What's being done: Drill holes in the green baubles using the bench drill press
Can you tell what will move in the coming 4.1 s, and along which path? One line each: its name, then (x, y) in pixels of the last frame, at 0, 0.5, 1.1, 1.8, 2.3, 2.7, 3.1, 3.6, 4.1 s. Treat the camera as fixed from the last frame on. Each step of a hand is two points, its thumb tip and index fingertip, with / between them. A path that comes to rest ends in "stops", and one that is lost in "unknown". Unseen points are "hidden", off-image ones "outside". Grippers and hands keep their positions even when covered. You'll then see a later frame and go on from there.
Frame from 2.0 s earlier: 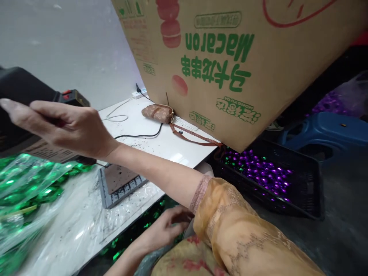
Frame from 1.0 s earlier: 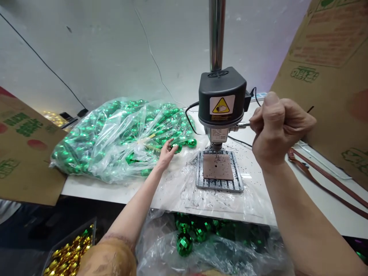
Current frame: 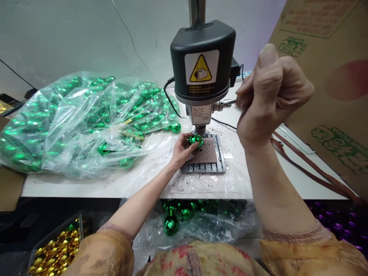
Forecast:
drill press feed lever: (237, 102) (236, 102) (236, 102) (231, 107) (230, 111) (232, 116) (236, 105) (233, 101) (233, 100)
green faceted bauble: (196, 141) (198, 142) (201, 147) (202, 146) (201, 146) (201, 147) (196, 158) hidden hidden
left hand: (199, 142)/(193, 136) (201, 146)/(196, 134) (205, 153)/(200, 140) (206, 153)/(200, 140) (206, 153)/(200, 140) (205, 153)/(200, 140) (201, 164)/(196, 153) (180, 168)/(186, 166) (182, 129)/(179, 124)
right hand: (269, 49)/(241, 95) (271, 51)/(239, 94) (266, 52)/(241, 94) (257, 92)/(244, 126) (248, 110)/(237, 134) (239, 123)/(238, 143) (266, 44)/(241, 93) (264, 51)/(236, 96) (259, 53)/(239, 96)

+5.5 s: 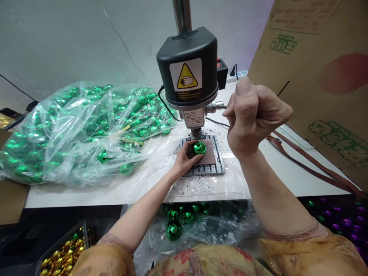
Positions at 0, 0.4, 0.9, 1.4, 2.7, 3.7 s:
drill press feed lever: (227, 107) (225, 111) (225, 115) hidden (222, 105) (226, 105)
green faceted bauble: hidden hidden hidden hidden (166, 127) (196, 144)
left hand: (204, 154)/(197, 142) (204, 155)/(197, 142) (204, 154)/(197, 142) (204, 154)/(197, 142) (174, 127)/(167, 125) (198, 148)/(191, 139)
right hand: (240, 77)/(228, 117) (239, 98)/(230, 128) (235, 113)/(236, 138) unknown

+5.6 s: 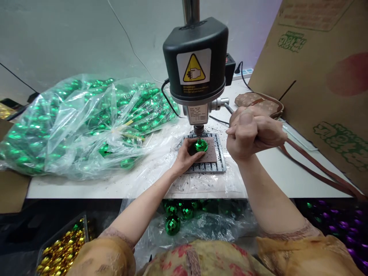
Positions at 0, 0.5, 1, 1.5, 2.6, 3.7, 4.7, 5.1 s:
drill press feed lever: (232, 111) (235, 100) (230, 101) (229, 96) (235, 97) (231, 107) (232, 109) (232, 101)
green faceted bauble: hidden hidden hidden (173, 119) (194, 145) (201, 147) (201, 146) (213, 210)
right hand: (241, 115)/(238, 138) (253, 35)/(235, 87) (256, 33)/(232, 84) (255, 36)/(231, 86) (260, 29)/(236, 90) (249, 91)/(235, 123) (247, 96)/(237, 128) (256, 32)/(236, 81)

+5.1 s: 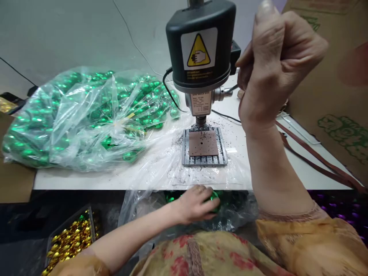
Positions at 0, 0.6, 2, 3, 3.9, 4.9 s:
drill press feed lever: (237, 86) (235, 84) (242, 80) (238, 93) (235, 105) (235, 83)
green faceted bauble: hidden (157, 120) (198, 139) (202, 139) (202, 140) hidden
left hand: (215, 213)/(219, 200) (159, 126)/(160, 119) (201, 145)/(197, 132) (207, 145)/(200, 132) (207, 145)/(200, 132) (172, 120)/(175, 118)
right hand: (268, 3)/(242, 65) (267, 11)/(236, 69) outside/(240, 72) (256, 76)/(240, 110) (241, 106)/(239, 129) (262, 20)/(236, 76)

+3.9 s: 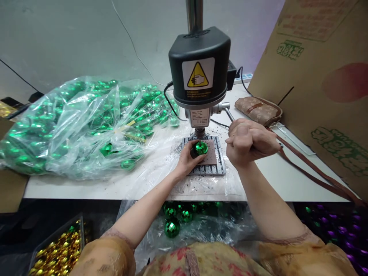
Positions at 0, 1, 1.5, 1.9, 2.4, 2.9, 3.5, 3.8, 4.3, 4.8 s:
drill press feed lever: (232, 119) (231, 102) (233, 99) (233, 102) (236, 103) (237, 102) (238, 104) (237, 102) (236, 107) (233, 111)
green faceted bauble: (174, 121) (174, 121) (172, 120) (177, 142) (184, 150) (189, 145) (198, 147) (201, 146) stops
left hand: (206, 153)/(199, 140) (172, 128)/(175, 126) (172, 118)/(173, 116) (172, 135)/(179, 137) (190, 155)/(183, 143) (191, 144)/(187, 136) (200, 151)/(195, 139) (204, 152)/(198, 139) (206, 153)/(201, 140) (207, 153)/(201, 140)
right hand: (238, 122)/(237, 141) (254, 51)/(232, 95) (254, 53)/(234, 98) (257, 54)/(235, 98) (259, 52)/(236, 100) (258, 51)/(237, 101) (257, 53)/(237, 101) (254, 49)/(237, 99) (253, 75)/(238, 116) (250, 99)/(240, 131)

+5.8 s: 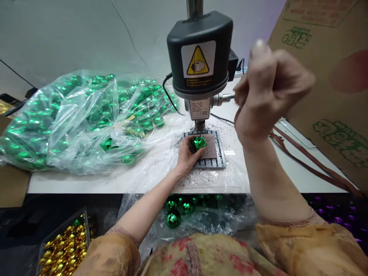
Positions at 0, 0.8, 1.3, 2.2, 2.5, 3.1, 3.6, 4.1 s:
green faceted bauble: (159, 121) (159, 125) (160, 126) (177, 129) (194, 138) (200, 139) stops
left hand: (204, 148)/(197, 137) (161, 122)/(163, 118) (165, 131)/(167, 130) (175, 126)/(172, 123) (195, 141)/(189, 132) (203, 147)/(198, 135) stops
right hand: (256, 53)/(238, 98) (261, 35)/(233, 85) (261, 41)/(234, 87) (262, 38)/(236, 88) (262, 40)/(237, 93) (259, 44)/(238, 95) (260, 30)/(238, 88) (255, 81)/(237, 115)

